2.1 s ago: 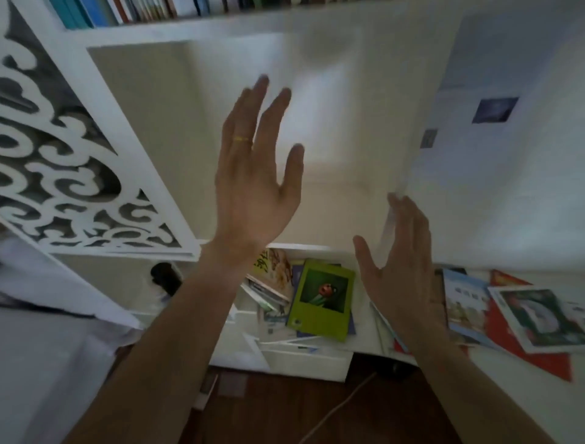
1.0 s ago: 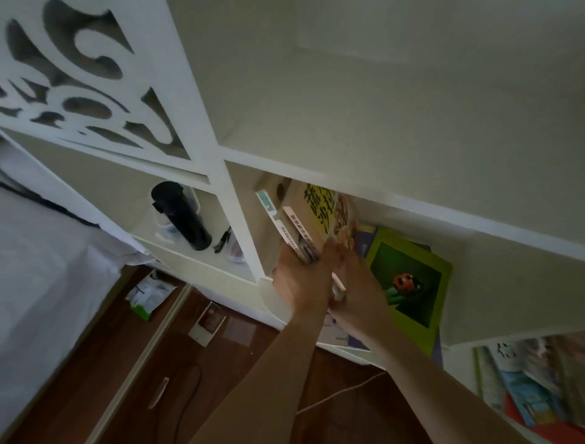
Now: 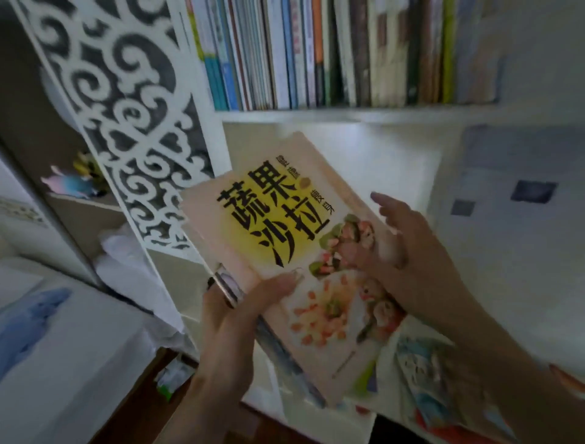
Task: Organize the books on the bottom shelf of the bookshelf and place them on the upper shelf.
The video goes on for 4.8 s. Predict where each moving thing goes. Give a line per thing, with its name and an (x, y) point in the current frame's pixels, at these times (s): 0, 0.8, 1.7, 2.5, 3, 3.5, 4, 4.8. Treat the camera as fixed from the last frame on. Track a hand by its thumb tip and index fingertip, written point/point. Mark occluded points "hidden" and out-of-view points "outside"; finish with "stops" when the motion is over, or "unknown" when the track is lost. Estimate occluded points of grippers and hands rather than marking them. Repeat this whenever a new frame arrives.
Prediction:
book bundle with peach salad cookbook: (297, 265) outside (531, 10) (540, 18) (524, 20) (510, 27) (509, 29) (477, 38)
illustrated Da Yu storybook: (270, 343) outside (563, 13) (574, 17) (578, 17) (575, 17) (578, 16) (572, 17)
left hand: (298, 297)/(277, 278) outside outside/(519, 40) outside (562, 6)/outside (558, 10)/outside (575, 14)/outside outside/(550, 5)
right hand: (348, 245)/(367, 190) outside (555, 38)/outside (573, 40)/outside (568, 38)/outside (572, 41)/outside (581, 29)/(564, 23) outside

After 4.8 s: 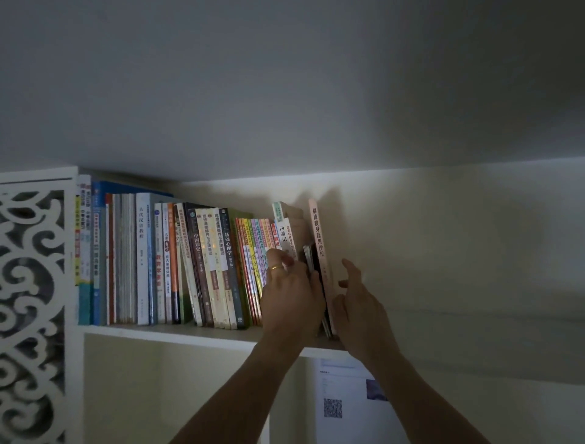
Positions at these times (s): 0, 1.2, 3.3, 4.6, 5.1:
illustrated Da Yu storybook: (317, 284) (424, 274) outside hidden outside
left hand: (314, 268)/(307, 274) (369, 279)/(373, 284) outside outside outside
right hand: (332, 286)/(337, 260) (443, 282)/(450, 248) outside unknown

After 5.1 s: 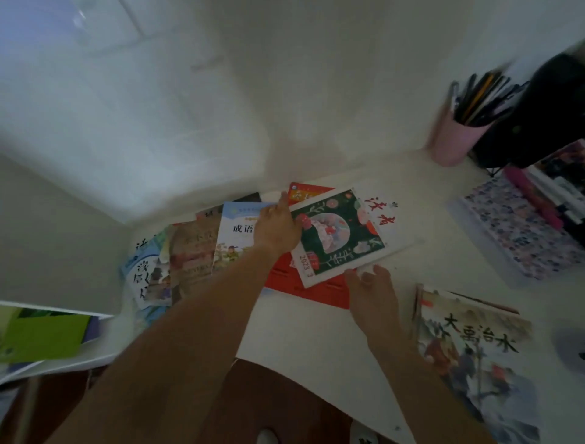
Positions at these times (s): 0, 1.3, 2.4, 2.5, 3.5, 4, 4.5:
Reader magazine bundled with red magazine: (340, 236) (325, 254) hidden hidden hidden hidden hidden
left hand: (299, 217)/(281, 197) (276, 280)/(270, 257) unknown
right hand: (353, 269)/(368, 263) (332, 278)/(341, 261) unknown

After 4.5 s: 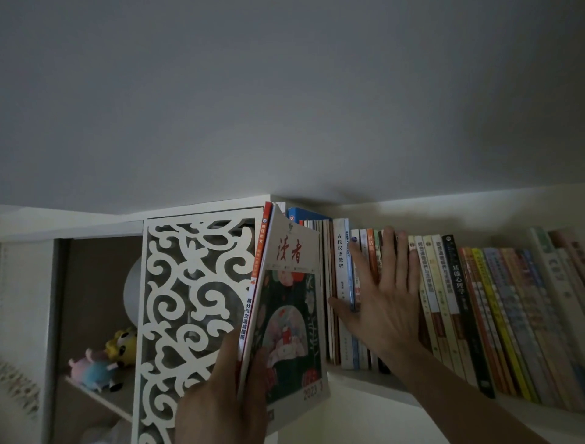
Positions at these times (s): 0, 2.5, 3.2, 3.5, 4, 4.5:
Reader magazine bundled with red magazine: (286, 320) (296, 321) (293, 321) (307, 316) (323, 276) (330, 277)
row of upright books: (437, 307) (448, 304) (448, 305) (452, 306) stops
left hand: (264, 358)/(256, 328) (287, 358)/(281, 329) (272, 344)/(266, 324) (298, 354)/(290, 330) (321, 300)/(311, 283) (341, 304)/(323, 288)
right hand: (328, 292)/(361, 241) (332, 292)/(358, 243) (344, 294)/(361, 242) (349, 293)/(366, 242) (346, 293)/(370, 243) (351, 291)/(369, 244)

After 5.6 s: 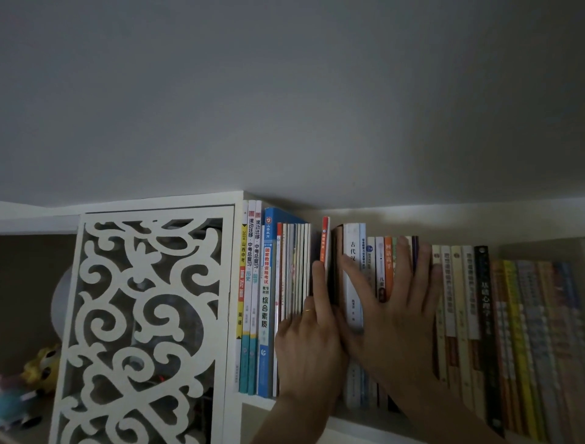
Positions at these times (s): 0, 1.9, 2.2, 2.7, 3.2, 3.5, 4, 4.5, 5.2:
Reader magazine bundled with red magazine: (324, 293) hidden hidden hidden (298, 307) stops
animal book with camel cover: (338, 293) (343, 339) (366, 350) (360, 350) (409, 337) (395, 316) (399, 317) (391, 310) hidden
row of upright books: (457, 330) (445, 325) (445, 325) (448, 331) (467, 332) (469, 334) (456, 331) (433, 324) (438, 332)
left hand: (350, 313)/(311, 265) (347, 367)/(299, 350) (396, 403)/(346, 365) (373, 410)/(338, 363) (400, 374)/(385, 324) (387, 340)/(386, 304) (440, 366)/(394, 315) (423, 349)/(409, 299) outside
right hand: (331, 306)/(355, 251) (413, 346)/(415, 323) (423, 348)/(477, 295) (426, 344)/(484, 293) (437, 337)/(496, 286) (440, 342)/(497, 285) (444, 346)/(488, 290) (424, 334)/(441, 284) outside

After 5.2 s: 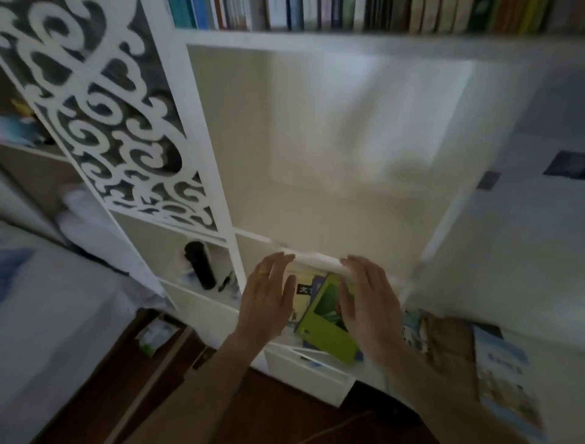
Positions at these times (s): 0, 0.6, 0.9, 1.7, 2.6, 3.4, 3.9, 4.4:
animal encyclopedias with ladybug and woodpecker covers: (329, 318) (338, 310) (334, 316) (327, 286) (313, 289) (272, 263) hidden hidden
row of upright books: (439, 16) (439, 16) (439, 16) (439, 16) (439, 16) (439, 16) (439, 16) outside
left hand: (291, 274)/(293, 258) (313, 316)/(306, 313) (315, 323)/(307, 321) (338, 321)/(335, 304) (292, 308)/(288, 290) (242, 289)/(240, 259) outside outside
right hand: (343, 277)/(344, 261) (333, 326)/(358, 320) (328, 335)/(350, 321) (330, 293)/(327, 301) (318, 309)/(322, 300) (316, 265)/(313, 245) outside outside

